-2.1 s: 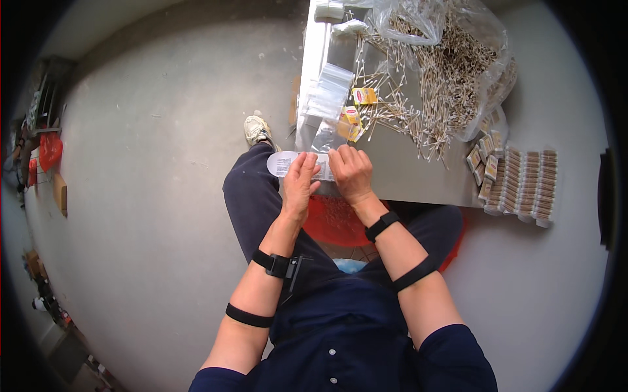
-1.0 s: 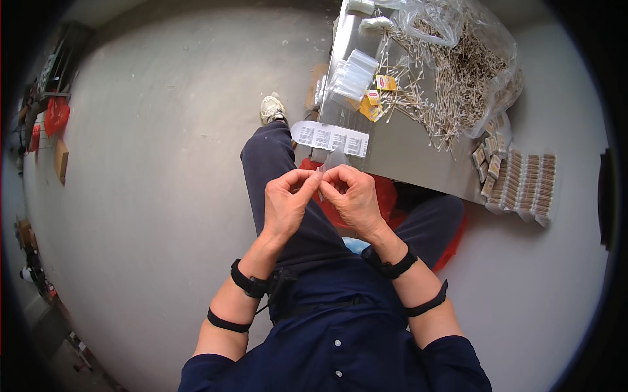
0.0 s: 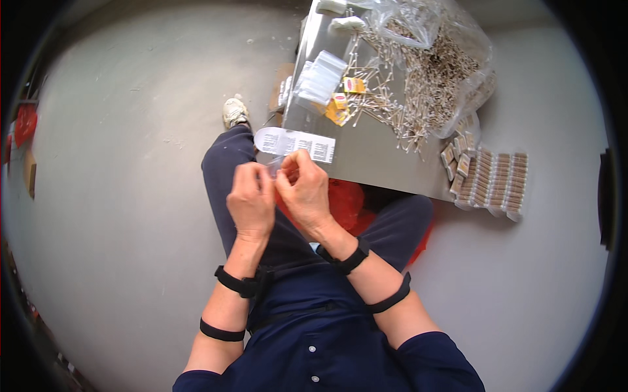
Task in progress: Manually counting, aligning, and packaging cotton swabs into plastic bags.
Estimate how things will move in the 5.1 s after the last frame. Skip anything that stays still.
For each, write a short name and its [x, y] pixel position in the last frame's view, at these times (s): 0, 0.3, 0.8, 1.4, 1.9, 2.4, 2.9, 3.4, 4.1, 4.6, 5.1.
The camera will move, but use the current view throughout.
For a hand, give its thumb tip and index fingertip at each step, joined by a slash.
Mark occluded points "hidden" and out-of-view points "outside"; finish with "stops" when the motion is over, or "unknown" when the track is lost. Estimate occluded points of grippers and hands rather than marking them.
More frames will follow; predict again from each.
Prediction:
small clear plastic bag: [275, 167] [243, 142] [235, 127] [239, 136] [253, 141] [267, 145] stops
left hand: [265, 171]/[262, 172] [255, 162]/[249, 162] [249, 137]/[245, 134] [265, 153]/[247, 147] [270, 147]/[267, 146] [276, 147]/[278, 152] [278, 155]/[272, 155] [292, 164]/[289, 134] [359, 168]/[364, 162] [339, 159]/[343, 150] [342, 170]/[345, 150]
right hand: [280, 171]/[288, 166] [266, 157]/[274, 145] [262, 123]/[256, 120] [277, 135]/[273, 130] [268, 131]/[262, 119] [278, 125]/[281, 121] [311, 114]/[308, 114] [313, 158]/[309, 140] [389, 163]/[392, 164] [373, 160]/[377, 159] [380, 161]/[388, 154]

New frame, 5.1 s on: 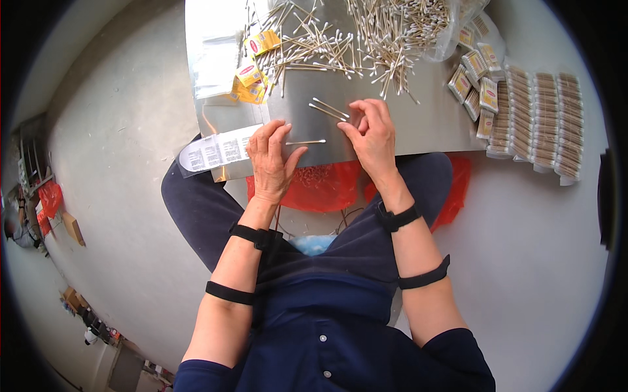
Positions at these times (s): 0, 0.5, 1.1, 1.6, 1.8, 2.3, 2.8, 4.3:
small bunch of wooden cotton swabs: [329, 110] [309, 137] [312, 136] [311, 141] [311, 142] [310, 137] stops
few wooden cotton swabs: hidden hidden hidden [306, 68] [313, 94] [313, 126] hidden hidden
left hand: [302, 149]/[290, 127] [307, 146]/[304, 121] [308, 143]/[309, 122] [307, 143]/[309, 124] [307, 144]/[309, 124] [307, 144]/[307, 118] [308, 143]/[309, 122] [309, 142]/[307, 116]
right hand: [350, 122]/[357, 108] [314, 127]/[317, 122] [322, 118]/[324, 115] [321, 80]/[324, 72] [325, 95]/[328, 89] [326, 115]/[328, 110] [312, 82]/[313, 75] [335, 101]/[335, 92]

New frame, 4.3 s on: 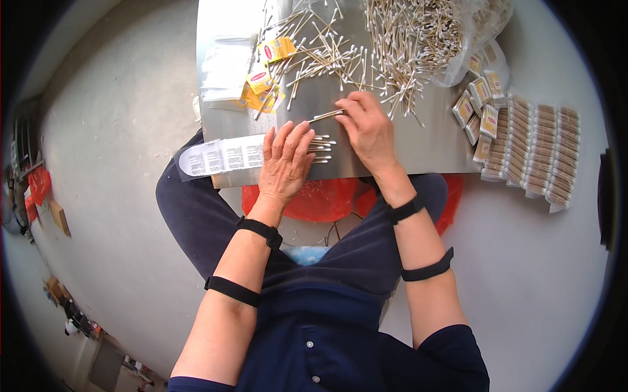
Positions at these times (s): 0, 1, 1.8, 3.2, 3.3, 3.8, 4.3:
small bunch of wooden cotton swabs: [315, 148] [316, 145] [316, 148] [303, 140] [302, 141] [302, 137] [334, 143]
left hand: [310, 155]/[312, 129] [309, 153]/[312, 129] [309, 155]/[313, 129] [299, 161]/[272, 121] [294, 166]/[267, 125] [298, 166]/[270, 126] [178, 108]/[176, 99]
right hand: [341, 117]/[342, 108] [347, 96]/[352, 95] [320, 91]/[326, 88] [324, 133]/[324, 120] [315, 131]/[316, 124] [320, 125]/[317, 120] [372, 136]/[369, 117]

